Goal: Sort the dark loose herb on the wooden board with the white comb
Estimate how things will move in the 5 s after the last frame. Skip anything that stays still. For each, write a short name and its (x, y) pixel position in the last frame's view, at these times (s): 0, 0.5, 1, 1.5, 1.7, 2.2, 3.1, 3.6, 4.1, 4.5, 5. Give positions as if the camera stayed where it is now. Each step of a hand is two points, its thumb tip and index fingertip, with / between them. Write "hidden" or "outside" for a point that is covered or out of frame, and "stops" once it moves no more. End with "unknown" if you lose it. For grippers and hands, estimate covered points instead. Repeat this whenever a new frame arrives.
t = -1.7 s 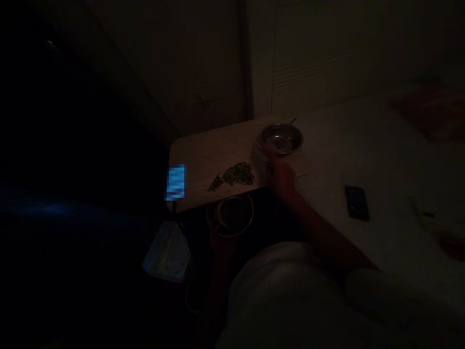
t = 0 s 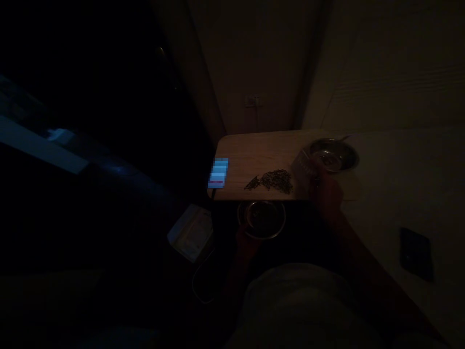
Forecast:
white plastic comb: (303, 172) (274, 172) (281, 178) (271, 187) (274, 188) (275, 186) (274, 185) (272, 186) (269, 188) (265, 192) (280, 181)
right hand: (312, 180)/(313, 163) (285, 173)/(289, 161) (288, 175)/(290, 176) (277, 186)/(276, 182) (280, 186)/(280, 182) (281, 185)/(281, 182) (280, 185)/(279, 180) (278, 187)/(277, 183) (274, 188)/(273, 185) (273, 192)/(272, 189) (287, 183)/(286, 180)

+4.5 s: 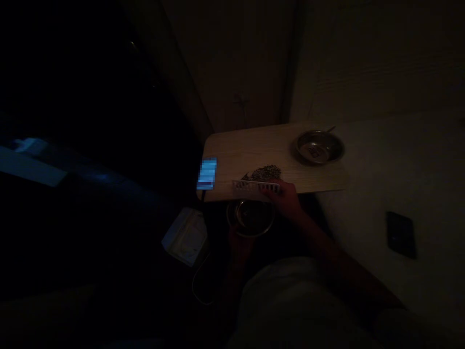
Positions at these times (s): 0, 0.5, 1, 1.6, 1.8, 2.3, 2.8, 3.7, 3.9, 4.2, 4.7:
white plastic comb: (255, 190) (268, 177) (265, 182) (256, 183) (255, 184) (254, 183) (250, 186) (265, 178) (264, 179) (262, 181) (264, 184)
left hand: (238, 222)/(243, 214) (240, 224)/(243, 217) (238, 225)/(243, 218) (238, 224)/(243, 215) (238, 225)/(242, 216) (236, 224)/(240, 215) (232, 224)/(237, 214) (229, 225)/(233, 217) (231, 225)/(235, 217) (234, 224)/(238, 217) (235, 224)/(239, 216)
right hand: (262, 189)/(262, 186) (275, 178)/(275, 175) (272, 178)/(272, 176) (261, 184)/(261, 180) (260, 185)/(258, 180) (260, 185)/(257, 181) (257, 188)/(254, 183) (273, 179)/(270, 175) (271, 180)/(269, 177) stops

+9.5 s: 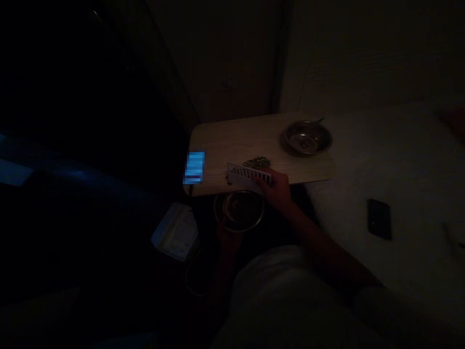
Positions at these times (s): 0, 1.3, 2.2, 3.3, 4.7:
white plastic comb: (249, 177) (234, 185) (250, 175) (241, 182) (254, 172)
right hand: (256, 177)/(253, 174) (245, 187)/(238, 184) (259, 177)/(255, 173) (251, 184)/(246, 180) (261, 176)/(259, 173)

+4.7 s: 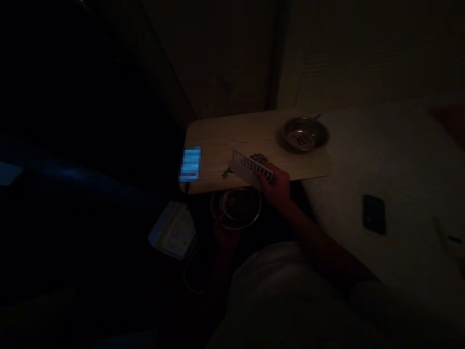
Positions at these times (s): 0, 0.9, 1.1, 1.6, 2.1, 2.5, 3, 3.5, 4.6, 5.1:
white plastic comb: (251, 169) (251, 168) (254, 165) (253, 165) (254, 167) (244, 170) (243, 175) (247, 175) stops

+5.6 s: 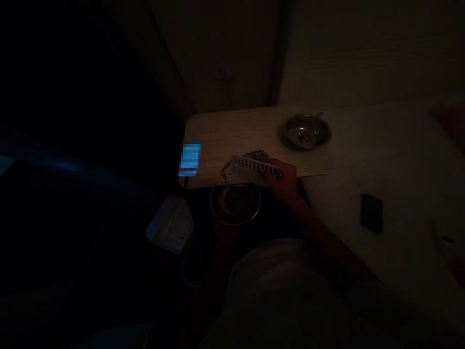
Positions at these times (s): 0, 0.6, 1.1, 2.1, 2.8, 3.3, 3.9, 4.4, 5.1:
white plastic comb: (254, 171) (248, 174) (247, 173) (247, 171) (248, 175) (245, 174) (249, 168) (243, 173) (243, 175)
right hand: (261, 170)/(259, 169) (256, 174)/(254, 172) (256, 174)/(254, 172) (255, 172)/(252, 169) (254, 175)/(253, 173) (253, 174)/(251, 172) (257, 171)/(254, 167) (252, 175)/(248, 172) (253, 176)/(249, 173)

